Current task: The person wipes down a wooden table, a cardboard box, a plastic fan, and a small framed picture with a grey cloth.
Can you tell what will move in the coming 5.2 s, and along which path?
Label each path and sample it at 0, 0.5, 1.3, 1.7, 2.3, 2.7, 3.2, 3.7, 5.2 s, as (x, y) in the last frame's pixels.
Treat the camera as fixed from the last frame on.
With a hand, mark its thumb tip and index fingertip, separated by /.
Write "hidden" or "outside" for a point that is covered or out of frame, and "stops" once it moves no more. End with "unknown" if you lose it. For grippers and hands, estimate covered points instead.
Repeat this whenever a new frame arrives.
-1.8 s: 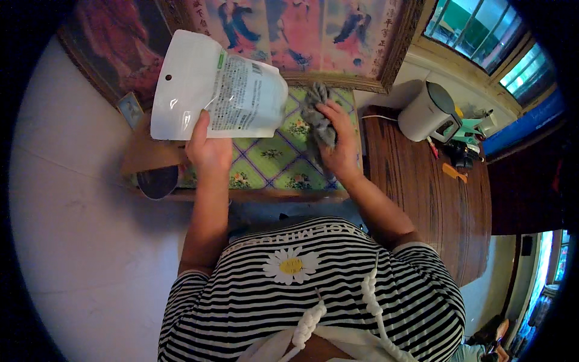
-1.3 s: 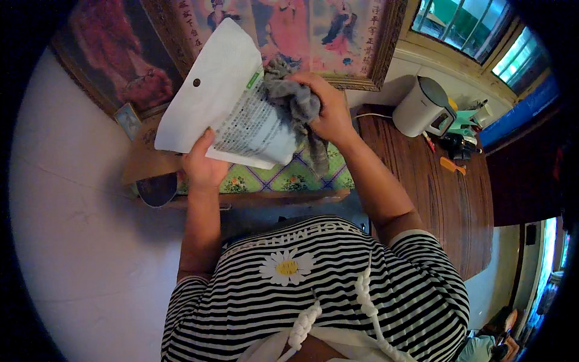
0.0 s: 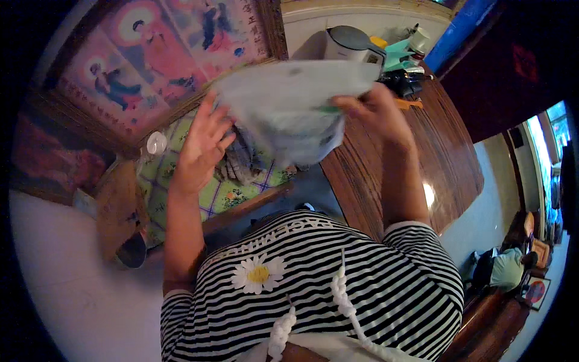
white plastic pouch: (294, 107) (386, 99) stops
grey cloth: (239, 158) (239, 158) (239, 158) (239, 158) (187, 166) (223, 138) (193, 166) (229, 135) (223, 142)
white tape roll in clear wrap: (157, 143) (157, 143) (151, 130) (175, 155) (184, 164) (189, 169) (181, 163) (173, 156) (278, 147)
left hand: (217, 140)/(220, 107) (214, 154)/(214, 144) (154, 130)/(145, 133) (186, 151)/(160, 141) (207, 175)/(171, 152) (208, 173)/(173, 153) (204, 174)/(170, 154) (174, 160)/(185, 151) (270, 165)/(260, 117)
right hand: (340, 101)/(336, 94) (393, 110)/(397, 108) (354, 124)/(357, 111) (237, 136)/(231, 116) (206, 163)/(191, 157) (232, 133)/(220, 130) (216, 168)/(201, 167) (233, 127)/(221, 113) (289, 149)/(289, 133)

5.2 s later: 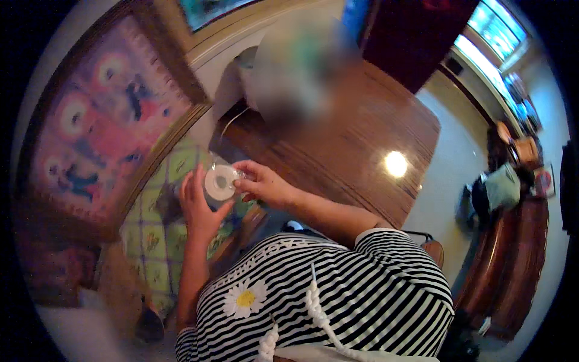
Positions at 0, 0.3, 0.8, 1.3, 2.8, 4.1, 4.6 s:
grey cloth: (172, 203) (172, 203) (172, 203) (172, 203) (172, 203) (167, 182) (135, 217)
white tape roll in clear wrap: (221, 182) (301, 158) (328, 183) (294, 151) (291, 127) stops
left hand: (228, 201)/(199, 164) (252, 195)/(240, 157) (251, 207)/(246, 175) (227, 221)/(213, 195) unknown
right hand: (236, 180)/(232, 167) (310, 161)/(307, 155) (334, 182)/(333, 181) (299, 148)/(297, 149) (215, 177)/(215, 173) (169, 158)/(158, 151) (141, 230)/(129, 223)

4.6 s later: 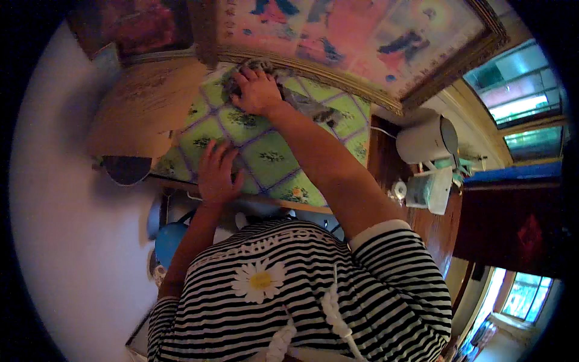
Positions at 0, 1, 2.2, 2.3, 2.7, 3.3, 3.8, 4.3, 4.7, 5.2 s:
grey cloth: (256, 80) (403, 130) (386, 187) (399, 163) (348, 112) (315, 117) (233, 169) (282, 149) (300, 142) (291, 149)
left hand: (238, 168)/(234, 150) (228, 163)/(225, 147) (227, 180)/(226, 153) (217, 191)/(219, 159) (206, 191)/(212, 159) (202, 209)/(192, 192) (193, 197)/(187, 188) (221, 209)/(221, 207) (208, 195)/(207, 196) (101, 156)/(110, 146)
right hand: (239, 91)/(239, 71) (401, 114)/(409, 99) (396, 177)/(402, 156) (405, 150)/(415, 129) (347, 122)/(352, 105) (324, 115)/(319, 96) (242, 184)/(220, 175) (288, 155)/(283, 138) (307, 145)/(305, 126) (215, 132)/(215, 124)

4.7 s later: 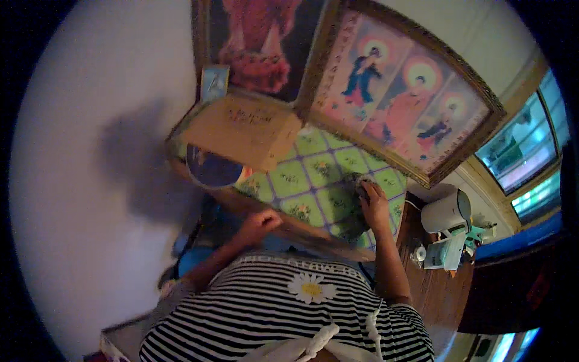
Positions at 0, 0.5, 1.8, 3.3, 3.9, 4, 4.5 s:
grey cloth: (358, 195) (356, 195) (357, 193) (347, 222) (364, 175) (376, 181) (414, 175)
flat brown cardboard box: (242, 129) (242, 129) (246, 126) (358, 204) (357, 213) (359, 212) (362, 209)
left hand: (278, 219)/(275, 221) (194, 151)/(199, 149) (216, 132)/(219, 138) (319, 228)/(327, 207) (329, 229)/(328, 203) stops
right hand: (361, 199)/(363, 184) (306, 171)/(301, 166) (351, 213)/(367, 193) (355, 236)/(348, 221) (355, 160)/(352, 148) (366, 162)/(364, 150) (415, 164)/(416, 152)

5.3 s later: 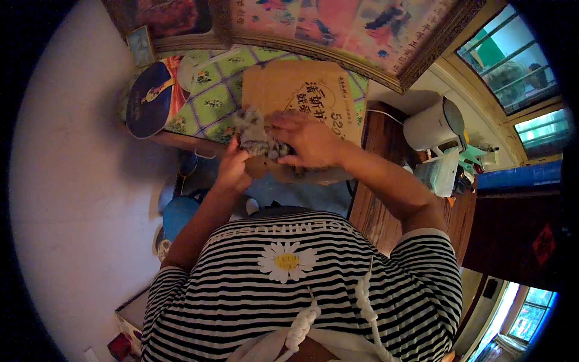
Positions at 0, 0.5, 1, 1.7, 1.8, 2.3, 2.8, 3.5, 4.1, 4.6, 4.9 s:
grey cloth: (260, 136) (320, 74) (330, 155) (242, 145) (252, 178) (264, 85) (251, 131) (359, 148) (366, 141) (367, 150) (399, 98)
flat brown cardboard box: (299, 118) (305, 124) (305, 121) (304, 123) (307, 122) (299, 127) (309, 119) (307, 120) (308, 118) (304, 114) (323, 125)
left hand: (254, 149)/(249, 122) (253, 148)/(252, 119) (252, 142)/(252, 115) (224, 120)/(250, 116) (224, 115)/(259, 114) (236, 117)/(268, 115) (243, 124)/(268, 118) (264, 119)/(274, 119) (267, 105)/(270, 106) (247, 105)/(258, 105) (251, 103)/(267, 104)
right hand: (285, 153)/(273, 127) (336, 86)/(329, 69) (357, 172)/(346, 155) (267, 168)/(258, 154) (275, 187)/(264, 175) (287, 70)/(277, 61) (273, 139)/(266, 123) (376, 166)/(387, 158) (369, 133)/(368, 121) (372, 145)/(374, 126) (406, 93)/(402, 80)

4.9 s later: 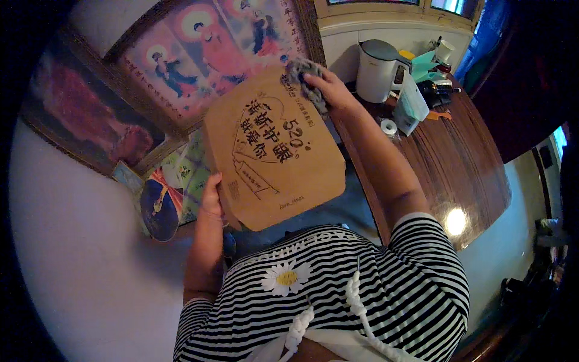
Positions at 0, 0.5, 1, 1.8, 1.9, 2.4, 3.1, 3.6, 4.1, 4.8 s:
grey cloth: (308, 81) (327, 86) (404, 230) (431, 229) (432, 218) (447, 201) (321, 138) (258, 154) (258, 150) (359, 101)
flat brown cardboard box: (273, 148) (280, 135) (370, 153) (450, 180) (450, 169) (453, 143) stops
round blue plastic hand fan: (162, 206) (162, 206) (162, 206) (162, 206) (162, 206) (162, 206) (162, 206) (162, 206) (153, 210) (224, 172)
left hand: (216, 170)/(231, 162) (219, 157)/(235, 151) (316, 138)/(329, 135) (343, 137)/(352, 138) (320, 136)/(331, 135) (291, 145)/(302, 140) (218, 209)/(225, 204) (171, 237)/(174, 236) (152, 244)/(151, 241) (200, 215)/(196, 207)
right hand: (306, 74)/(299, 67) (331, 95)/(325, 88) (417, 203)/(395, 189) (449, 207)/(445, 205) (450, 196)/(447, 195) (462, 177)/(453, 180) (334, 126)/(334, 116) (262, 168)/(254, 149) (264, 168)/(253, 151) (363, 82)/(360, 72)

